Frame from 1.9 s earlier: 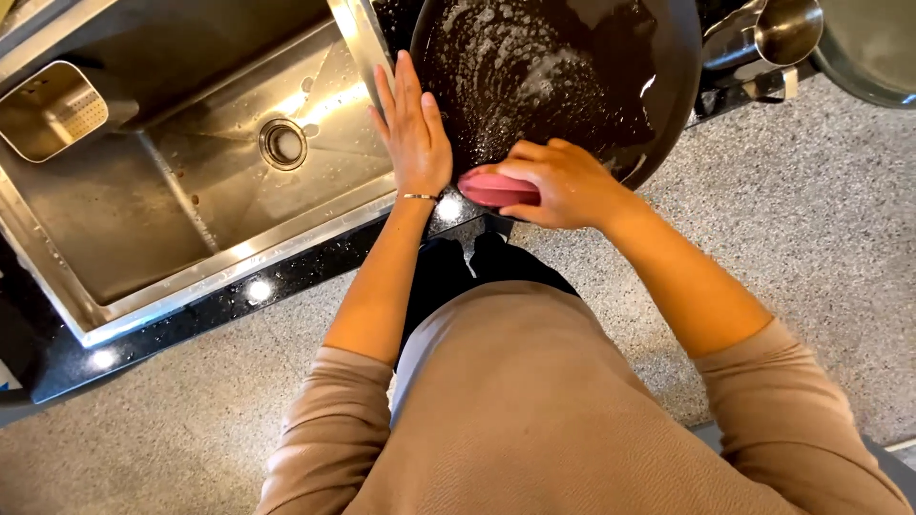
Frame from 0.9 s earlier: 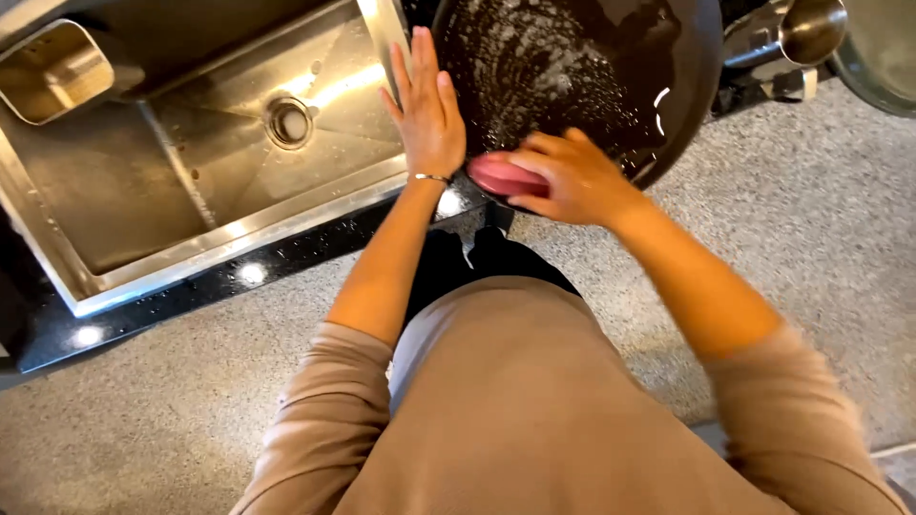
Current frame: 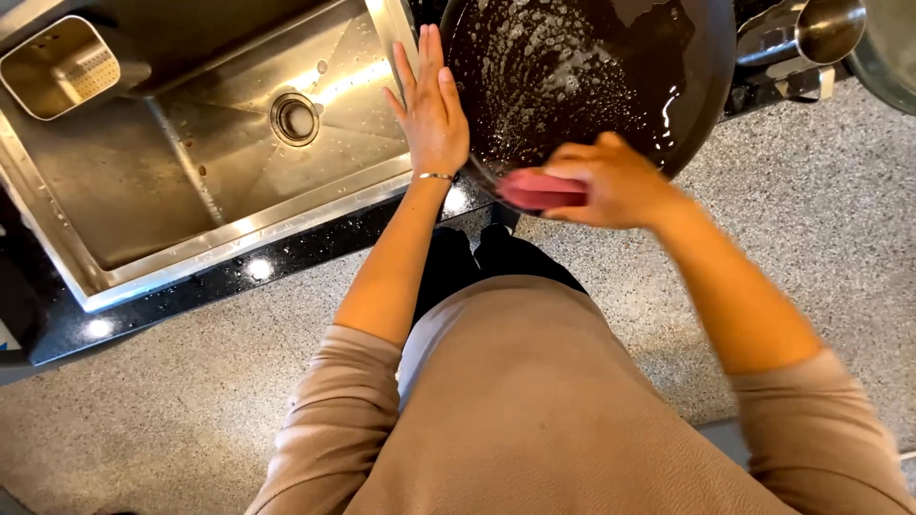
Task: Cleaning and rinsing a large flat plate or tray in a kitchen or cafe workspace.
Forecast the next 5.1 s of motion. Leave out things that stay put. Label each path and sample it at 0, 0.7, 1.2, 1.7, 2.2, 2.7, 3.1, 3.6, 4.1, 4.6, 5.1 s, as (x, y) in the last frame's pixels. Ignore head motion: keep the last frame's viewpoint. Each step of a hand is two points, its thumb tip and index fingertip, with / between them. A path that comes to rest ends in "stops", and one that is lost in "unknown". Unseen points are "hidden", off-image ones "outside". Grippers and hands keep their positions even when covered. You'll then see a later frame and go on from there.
pink scrub brush: (542, 190) (526, 121) (581, 29) outside outside (517, 17) (531, 71) (506, 51) (478, 87) (529, 159) (531, 167)
right hand: (548, 228)/(536, 186) (533, 137)/(544, 98) (553, 72)/(577, 20) (508, 16)/outside (503, 23)/outside (508, 54)/outside (519, 105)/(544, 73) (494, 85)/(509, 25) (472, 123)/(477, 65) (534, 193)/(528, 151) (528, 202)/(527, 159)

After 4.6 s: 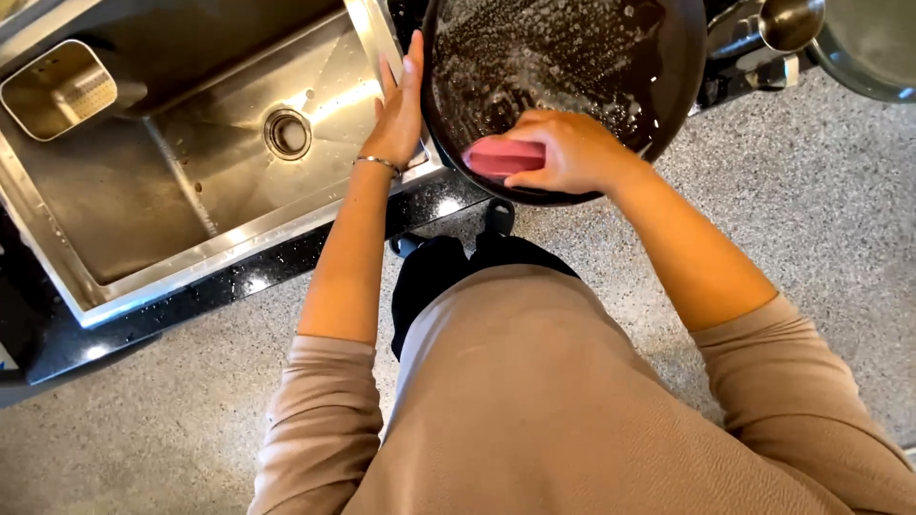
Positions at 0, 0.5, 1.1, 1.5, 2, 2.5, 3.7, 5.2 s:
pink scrub brush: (505, 157) (508, 164) (488, 141) (483, 150) (529, 168) (546, 183) (508, 133) (504, 148)
large dark round tray: (563, 66) (561, 61) (555, 54) (556, 77) (561, 63) (566, 72) (561, 46) (560, 55)
left hand: (413, 68)/(417, 33) (437, 76)/(421, 27) (420, 62)/(407, 22) (420, 63)/(418, 27) (423, 63)/(416, 26) (428, 58)/(420, 18) (421, 51)/(398, 8) (430, 87)/(409, 46)
right hand: (512, 189)/(505, 150) (507, 198)/(504, 157) (483, 174)/(492, 128) (483, 181)/(485, 140) (533, 199)/(525, 156) (550, 215)/(545, 174) (505, 168)/(505, 131) (510, 188)/(506, 141)

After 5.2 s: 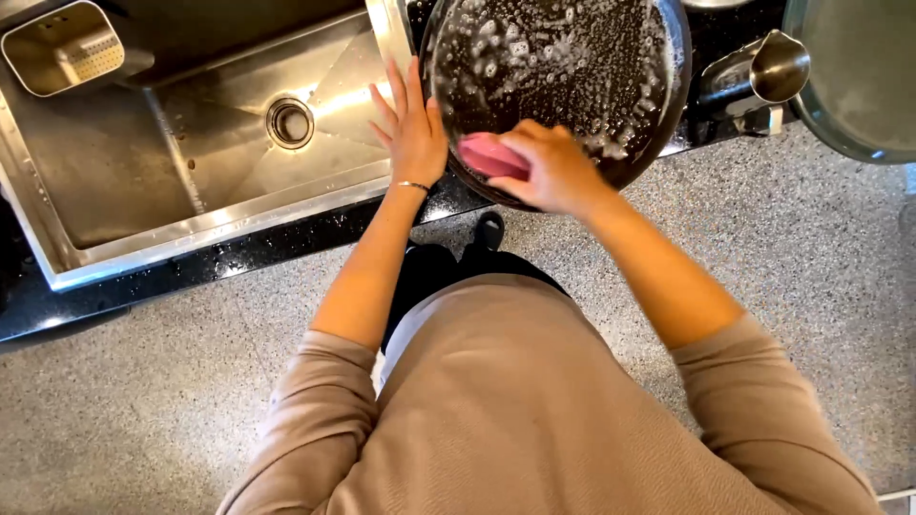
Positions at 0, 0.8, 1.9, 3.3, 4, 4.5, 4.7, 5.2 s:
pink scrub brush: (494, 157) (556, 206) (499, 157) (520, 103) (476, 34) (490, 30) (578, 5) (607, 61)
large dark round tray: (555, 79) (564, 105) (564, 107) (559, 97) (559, 94) (545, 87) stops
left hand: (431, 93)/(415, 52) (441, 86)/(435, 52) (445, 83)/(430, 45) (431, 85)/(426, 52) (433, 89)/(428, 55) (429, 78)/(423, 37) (426, 77)/(419, 38) (423, 79)/(416, 41)
right hand: (495, 196)/(497, 151) (559, 242)/(538, 201) (505, 194)/(505, 156) (510, 132)/(531, 91) (480, 47)/outside (498, 32)/outside (570, 21)/outside (598, 78)/(640, 55)

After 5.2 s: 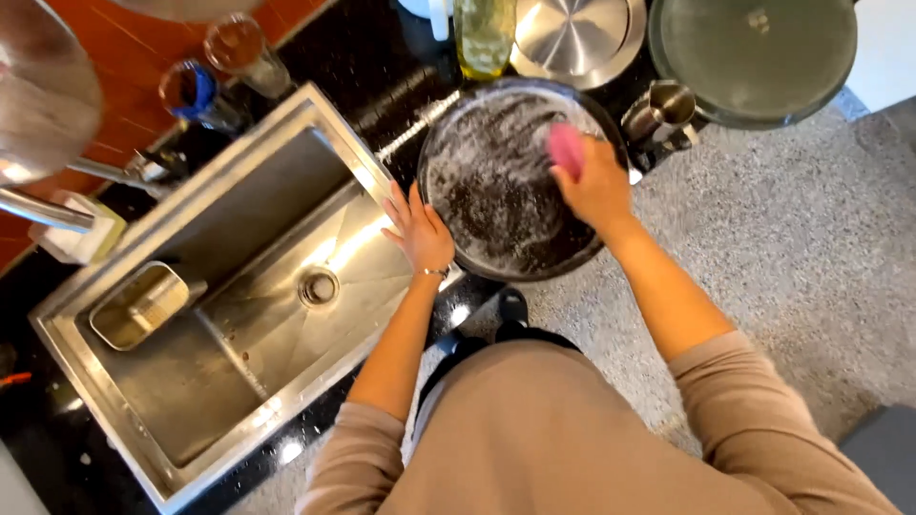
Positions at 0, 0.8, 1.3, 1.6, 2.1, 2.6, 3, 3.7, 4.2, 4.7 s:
pink scrub brush: (567, 150) (584, 184) (525, 159) (479, 156) (487, 158) (604, 167) (478, 154) (509, 237) (595, 156) (512, 125)
right hand: (565, 164)/(590, 139) (569, 214)/(589, 192) (511, 193)/(522, 173) (481, 174)/(492, 141) (488, 172)/(490, 137) (592, 190)/(608, 155) (486, 157)/(486, 120) (517, 243)/(508, 216) (586, 175)/(605, 152) (505, 143)/(518, 112)

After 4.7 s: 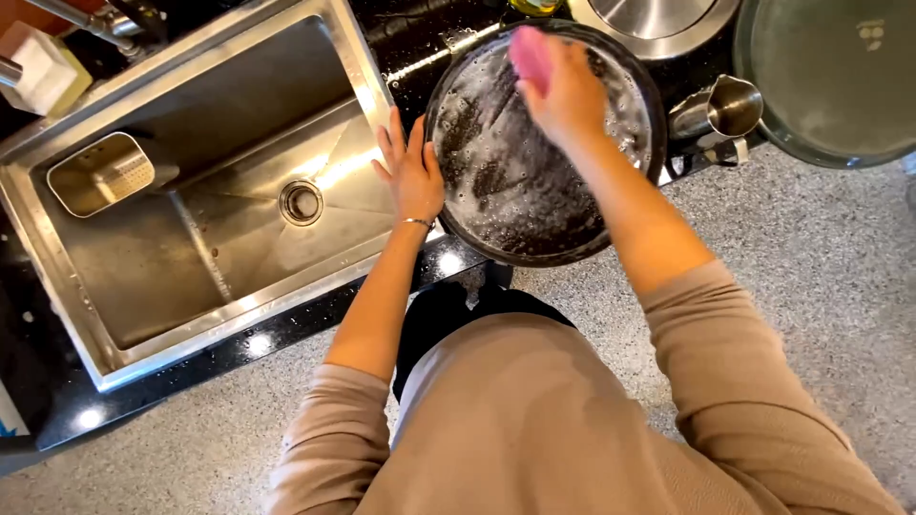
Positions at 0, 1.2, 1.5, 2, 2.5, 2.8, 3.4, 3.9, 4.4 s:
pink scrub brush: (531, 60) (502, 216) (615, 129) (550, 230) (544, 63) (519, 201) (497, 191) (570, 156) (542, 111)
right hand: (519, 81)/(541, 45) (504, 243)/(490, 203) (601, 150)/(634, 112) (552, 252)/(534, 229) (534, 94)/(549, 53) (518, 229)/(509, 196) (500, 204)/(494, 161) (554, 183)/(573, 143) (544, 120)/(563, 84)

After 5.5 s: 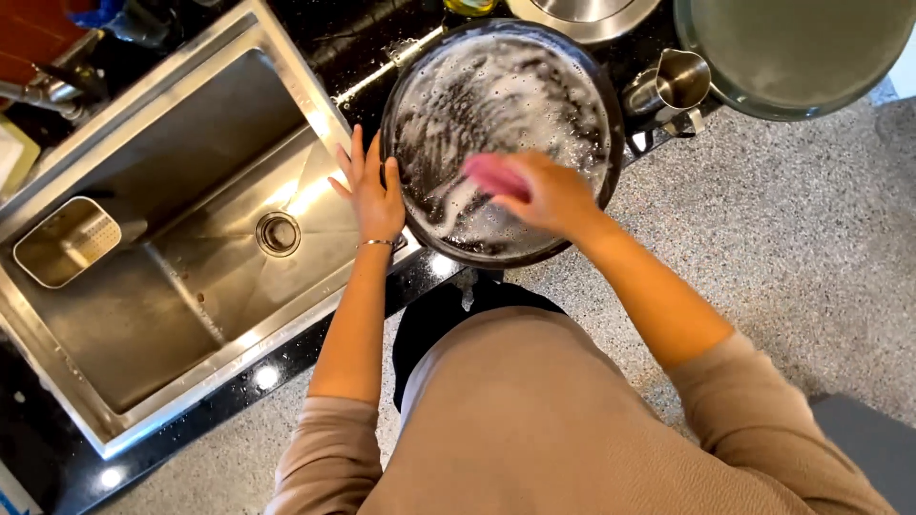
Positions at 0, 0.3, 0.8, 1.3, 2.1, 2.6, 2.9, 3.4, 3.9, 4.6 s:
pink scrub brush: (497, 177) (571, 94) (493, 63) (570, 134) (460, 79) (430, 83) (512, 191) (470, 107) (562, 147) (516, 159)
large dark round tray: (501, 143) (504, 145) (486, 144) (480, 146) (481, 134) (492, 139) (502, 126) (503, 137) (510, 144) (370, 185)
left hand: (389, 158)/(381, 133) (396, 166)/(381, 136) (379, 166)/(364, 139) (372, 166)/(354, 125) (373, 161)/(352, 127) (381, 159)/(369, 148) (387, 153)/(376, 152) (389, 152)/(378, 153) (395, 151)/(388, 158) (253, 218)/(257, 227)
right hand: (493, 204)/(497, 168) (552, 113)/(588, 88) (485, 95)/(503, 53) (549, 150)/(587, 98) (441, 108)/(428, 68) (429, 108)/(393, 68) (516, 211)/(476, 196) (476, 128)/(445, 93) (562, 179)/(538, 140) (512, 167)/(513, 100)

